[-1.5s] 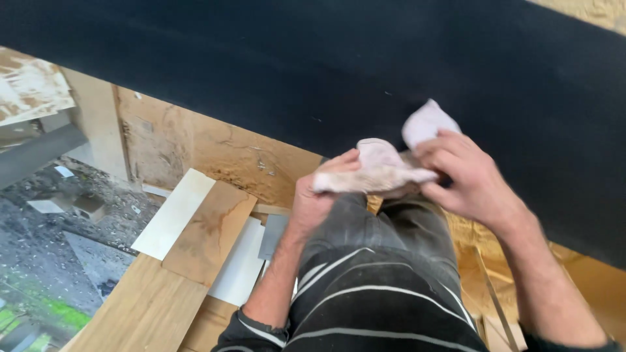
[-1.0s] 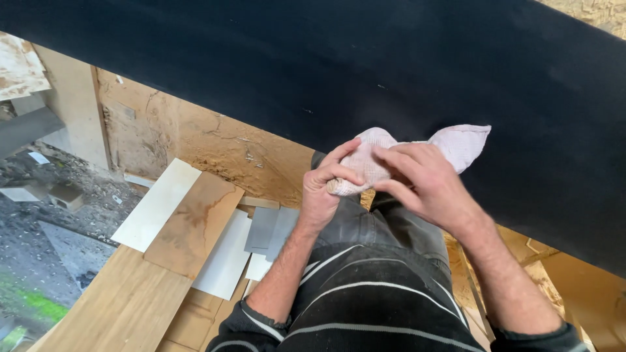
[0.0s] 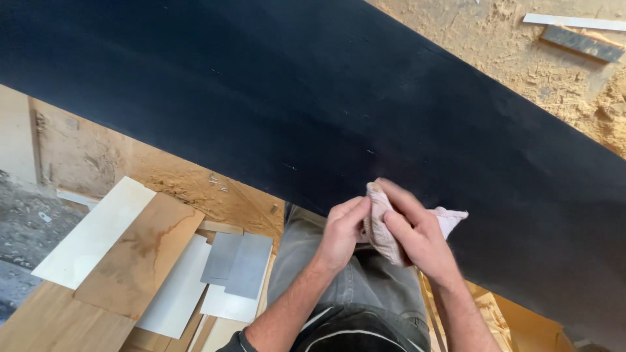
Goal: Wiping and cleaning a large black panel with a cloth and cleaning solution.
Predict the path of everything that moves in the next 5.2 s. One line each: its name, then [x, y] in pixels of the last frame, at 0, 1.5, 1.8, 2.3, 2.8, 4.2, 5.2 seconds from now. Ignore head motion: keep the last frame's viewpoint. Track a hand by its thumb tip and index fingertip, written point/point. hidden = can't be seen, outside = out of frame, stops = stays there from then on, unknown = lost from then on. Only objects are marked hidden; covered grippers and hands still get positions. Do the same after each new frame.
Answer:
pale pink cloth: [396, 225] [372, 189] [370, 191] [364, 183] [364, 180] [358, 180] [363, 194]
left hand: [363, 200]/[379, 207] [311, 188]/[311, 181] [311, 187]/[310, 179] [311, 188]/[309, 181] stops
right hand: [390, 215]/[389, 190] [378, 149]/[387, 158] [379, 150]/[387, 160] [375, 148]/[383, 158] [374, 145]/[384, 155] [371, 148]/[378, 157] [378, 152]/[386, 164]

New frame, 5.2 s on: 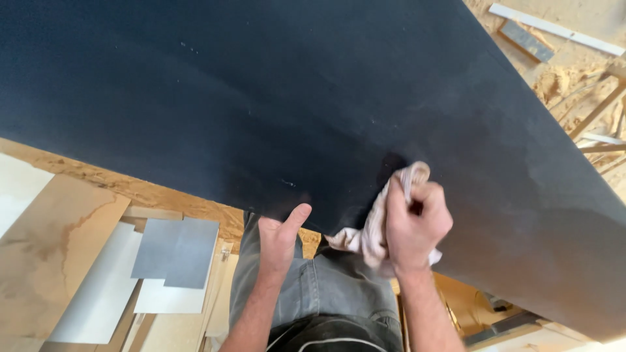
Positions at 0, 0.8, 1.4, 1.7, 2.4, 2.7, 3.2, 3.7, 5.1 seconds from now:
pale pink cloth: [379, 221] [376, 208] [373, 219] [371, 229] [385, 242] [372, 242] [350, 230] [372, 281] [325, 232]
left hand: [307, 207]/[304, 197] [308, 205]/[305, 198] [307, 205]/[305, 195] [308, 208]/[306, 198] [307, 208]/[306, 199] [309, 207]/[307, 196] [305, 204]/[305, 195] [290, 203]/[294, 210] [256, 185]/[257, 226]
right hand: [399, 171]/[409, 187] [394, 164]/[402, 178] [388, 166]/[397, 183] [387, 170]/[397, 187] [389, 191]/[398, 200] [376, 188]/[383, 192] [376, 173]/[382, 171] [400, 290]/[402, 279] [286, 184]/[287, 198]

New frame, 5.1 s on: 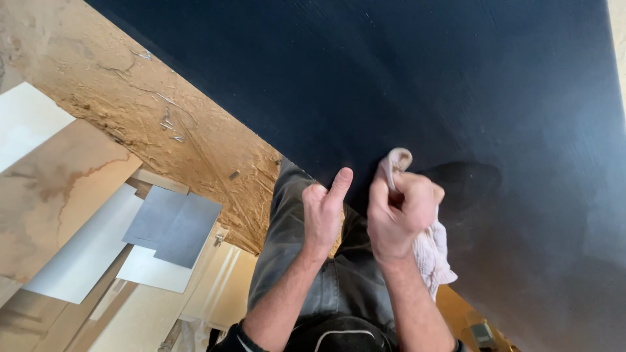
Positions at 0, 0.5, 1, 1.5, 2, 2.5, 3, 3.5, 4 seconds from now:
pale pink cloth: [423, 227] [432, 241] [422, 236] [405, 220] [400, 181] [492, 268] [493, 288] [442, 258] [414, 213]
left hand: [346, 171]/[332, 211] [346, 168]/[332, 209] [345, 171]/[334, 209] [340, 170]/[336, 206] [320, 172]/[332, 198] [317, 170]/[323, 201] [314, 173]/[318, 204] [319, 173]/[319, 203] [321, 171]/[321, 204]
right hand: [385, 174]/[390, 187] [388, 180]/[392, 192] [382, 181]/[387, 188] [363, 165]/[365, 171] [336, 140]/[336, 132] [543, 213]/[539, 216] [455, 243]/[452, 238] [400, 224]/[397, 210] [396, 202]/[383, 177]

